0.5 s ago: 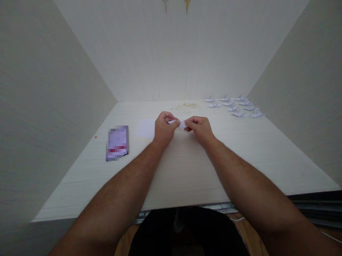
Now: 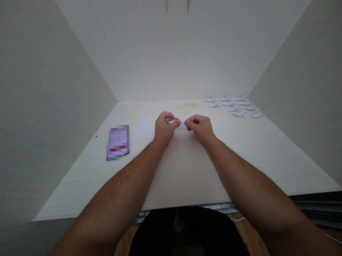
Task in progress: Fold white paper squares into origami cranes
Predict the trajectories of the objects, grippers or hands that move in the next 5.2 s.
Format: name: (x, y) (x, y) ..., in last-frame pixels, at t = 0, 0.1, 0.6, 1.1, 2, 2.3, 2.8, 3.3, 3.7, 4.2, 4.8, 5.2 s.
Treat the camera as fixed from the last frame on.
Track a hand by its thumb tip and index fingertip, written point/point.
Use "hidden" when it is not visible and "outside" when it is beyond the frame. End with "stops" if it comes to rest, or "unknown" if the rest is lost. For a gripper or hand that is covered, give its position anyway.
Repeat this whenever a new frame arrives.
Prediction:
left hand: (180, 122)/(173, 119) (181, 123)/(175, 119) (184, 124)/(177, 119) (182, 121)/(177, 119) (185, 124)/(181, 126) (184, 122)/(181, 125) (183, 121)/(180, 124) (183, 122)/(180, 123) (184, 122)/(180, 123) (186, 123)/(182, 123) stops

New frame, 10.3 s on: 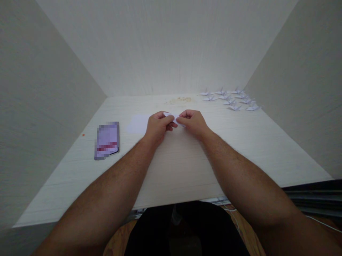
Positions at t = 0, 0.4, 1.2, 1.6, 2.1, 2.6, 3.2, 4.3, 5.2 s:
left hand: (176, 118)/(172, 118) (176, 117)/(173, 118) (177, 118)/(175, 119) (177, 118)/(175, 120) (175, 117)/(172, 119) (169, 106)/(172, 114) (176, 116)/(172, 121) (179, 117)/(174, 121) (175, 111)/(171, 118)

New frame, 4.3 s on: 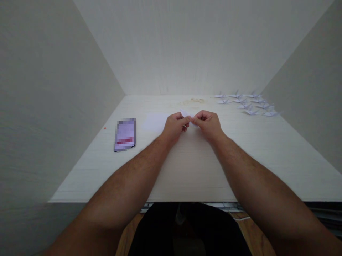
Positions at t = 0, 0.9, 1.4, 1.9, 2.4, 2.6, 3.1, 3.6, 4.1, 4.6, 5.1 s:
left hand: (193, 117)/(188, 121) (190, 111)/(185, 118) (190, 116)/(186, 119) (185, 121)/(191, 114) (191, 119)/(187, 117) (191, 119)/(187, 122) (191, 119)/(189, 123) (189, 119)/(189, 122) (190, 116)/(188, 121) (190, 118)/(189, 120) (191, 118)/(189, 118)

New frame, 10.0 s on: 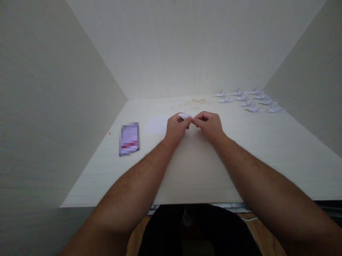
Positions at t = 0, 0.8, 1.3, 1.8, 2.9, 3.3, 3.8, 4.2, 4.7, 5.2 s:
left hand: (193, 118)/(191, 119) (191, 119)/(189, 120) (178, 111)/(178, 112) (158, 115)/(154, 112) (192, 117)/(188, 118) (195, 118)/(190, 118) (193, 117)/(189, 118) (192, 116)/(188, 119) (194, 117)/(190, 120) (194, 119)/(192, 123)

